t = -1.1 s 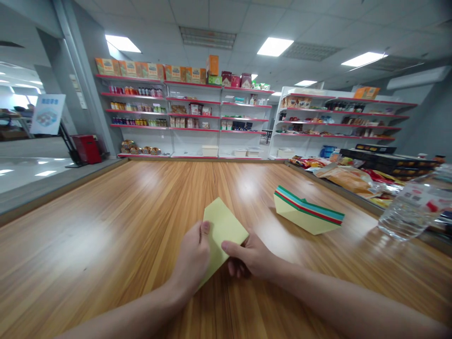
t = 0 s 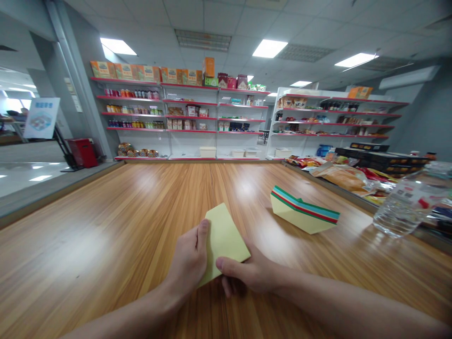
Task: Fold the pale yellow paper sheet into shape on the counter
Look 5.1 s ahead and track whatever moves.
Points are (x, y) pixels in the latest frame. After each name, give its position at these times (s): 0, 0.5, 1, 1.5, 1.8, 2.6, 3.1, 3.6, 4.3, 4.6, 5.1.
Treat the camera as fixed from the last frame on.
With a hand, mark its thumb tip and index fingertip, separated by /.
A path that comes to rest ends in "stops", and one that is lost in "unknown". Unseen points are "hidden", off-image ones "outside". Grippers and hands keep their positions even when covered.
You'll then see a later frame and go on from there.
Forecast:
pale yellow folded paper: (223, 240) (223, 241) (215, 219) (218, 218) (219, 219) (217, 223) (220, 223) (224, 218) (219, 219) stops
left hand: (209, 221)/(210, 247) (210, 223)/(208, 249) (222, 232)/(227, 240) (221, 235)/(222, 235) (222, 238)/(229, 235) (225, 239)/(227, 237) (209, 223)/(214, 226) (201, 217)/(193, 206) (205, 222)/(201, 226) (210, 225)/(199, 208) (217, 233)/(218, 229)
right hand: (218, 262)/(220, 279) (219, 265)/(219, 278) (229, 223)/(227, 230) (225, 232)/(226, 236) (227, 234)/(223, 236) (226, 236)/(225, 243) (229, 233)/(226, 225) (232, 227)/(227, 216) (229, 230)/(222, 227) (228, 229)/(224, 216) (228, 229)/(224, 217)

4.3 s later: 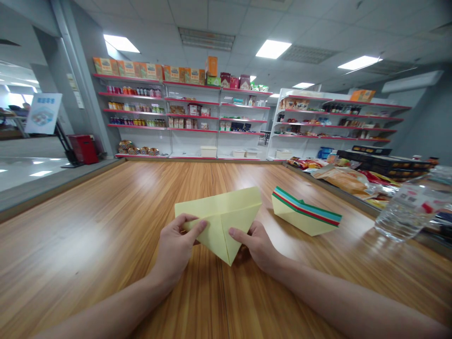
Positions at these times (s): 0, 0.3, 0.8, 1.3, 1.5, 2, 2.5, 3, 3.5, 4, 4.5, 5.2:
pale yellow folded paper: (222, 218) (223, 219) (223, 220) (210, 227) (206, 222) (211, 221) (209, 215) (214, 223) (222, 238) (222, 244) (221, 248) (221, 239)
left hand: (207, 221)/(203, 225) (213, 224)/(201, 207) (220, 233)/(220, 229) (235, 257)/(232, 244) (220, 234)/(222, 231) (208, 220)/(218, 222) (205, 218)/(210, 223) (206, 219)/(211, 224) (219, 230)/(221, 230) (223, 232)/(224, 233) (224, 233)/(225, 232) (219, 230)/(220, 231)
right hand: (231, 230)/(224, 227) (231, 229)/(227, 215) (231, 228)/(226, 217) (223, 252)/(220, 216) (216, 264)/(221, 216) (220, 241)/(220, 242) (219, 244)/(224, 261) (223, 240)/(223, 268) (223, 245)/(223, 262) (236, 223)/(234, 254) (236, 222)/(233, 237) (228, 241)/(219, 250)

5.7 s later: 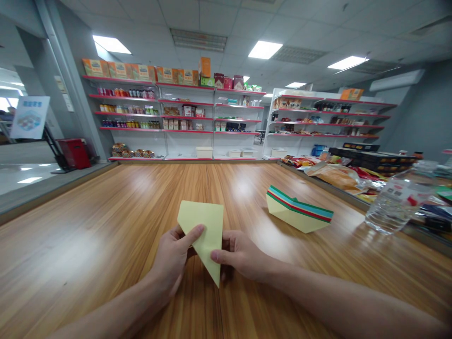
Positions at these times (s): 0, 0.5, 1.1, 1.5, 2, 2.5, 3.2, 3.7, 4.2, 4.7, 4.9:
pale yellow folded paper: (206, 233) (199, 217) (198, 218) (193, 212) (209, 214) (211, 218) (210, 222) (204, 230) (202, 250) (207, 244) (208, 243)
left hand: (205, 227)/(206, 227) (207, 229)/(207, 226) (205, 227)/(208, 228) (202, 225)/(204, 224) (218, 244)/(218, 247) (217, 243)/(218, 237) (205, 229)/(208, 223) (195, 223)/(193, 213) (210, 253)/(208, 244) (201, 253)/(213, 241) (201, 284)/(211, 236)
right hand: (213, 255)/(208, 255) (214, 254)/(219, 265) (210, 263)/(225, 286) (210, 248)/(220, 273) (215, 253)/(218, 265) (218, 237)/(220, 251) (229, 221)/(225, 223) (244, 208)/(248, 200) (237, 222)/(229, 220) (217, 264)/(211, 243) (217, 264)/(214, 247)

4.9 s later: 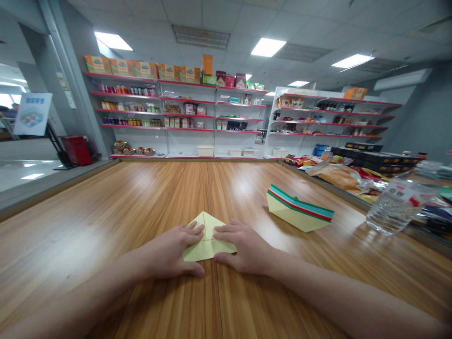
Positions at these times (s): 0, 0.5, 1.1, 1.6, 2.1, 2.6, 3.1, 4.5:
pale yellow folded paper: (208, 239) (207, 238) (206, 238) (201, 252) (208, 251) (204, 291) (197, 253) (191, 272)
left hand: (200, 279)/(211, 233) (202, 265)/(211, 237) (204, 261)/(215, 238) (198, 238)/(202, 241) (201, 257)/(213, 259) (207, 269)/(215, 255) (193, 229)/(189, 234) (197, 257)/(196, 233)
right hand: (216, 260)/(214, 244) (217, 253)/(217, 249) (214, 262)/(214, 256) (224, 238)/(218, 230) (223, 236)/(219, 225) (225, 242)/(217, 220) (215, 260)/(207, 256) (218, 273)/(199, 259)

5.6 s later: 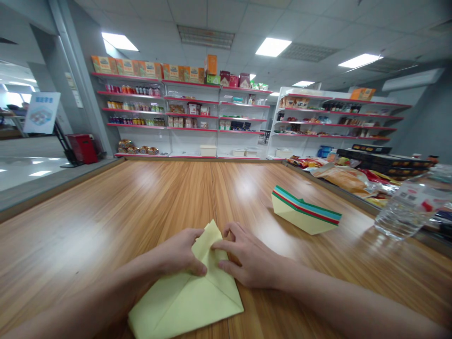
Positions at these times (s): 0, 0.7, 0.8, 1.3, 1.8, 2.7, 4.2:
pale yellow folded paper: (198, 287) (196, 290) (196, 290) (195, 291) (194, 294) (194, 293) (194, 300)
left hand: (205, 273)/(217, 248) (203, 276)/(217, 256) (203, 276)/(216, 257) (201, 276)/(216, 257) (199, 279)/(214, 259) (199, 279)/(214, 258) (196, 287)/(225, 247)
right hand: (222, 267)/(213, 250) (220, 272)/(210, 260) (221, 265)/(213, 251) (222, 256)/(215, 243) (222, 258)/(215, 245) (219, 261)/(214, 248) (217, 283)/(206, 272)

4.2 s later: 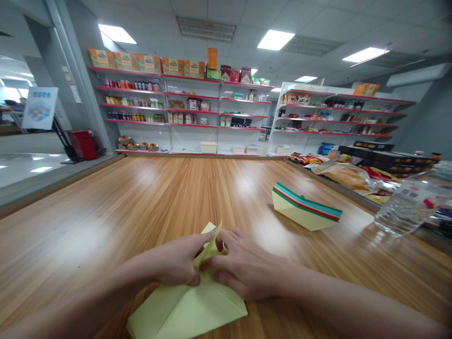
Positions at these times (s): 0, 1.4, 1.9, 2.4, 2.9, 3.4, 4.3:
pale yellow folded paper: (196, 294) (195, 294) (198, 292) (200, 291) (201, 290) (203, 281) (202, 278)
left hand: (197, 282)/(226, 242) (190, 286)/(213, 265) (196, 280)/(222, 254) (199, 277)/(226, 254) (197, 274)/(216, 274) (205, 284)/(211, 260) (213, 246)/(214, 256)
right hand: (219, 278)/(207, 267) (238, 233)/(229, 234) (227, 263)/(213, 261) (227, 263)/(211, 261) (234, 243)/(233, 248) (226, 255)/(227, 246) (219, 271)/(217, 266)

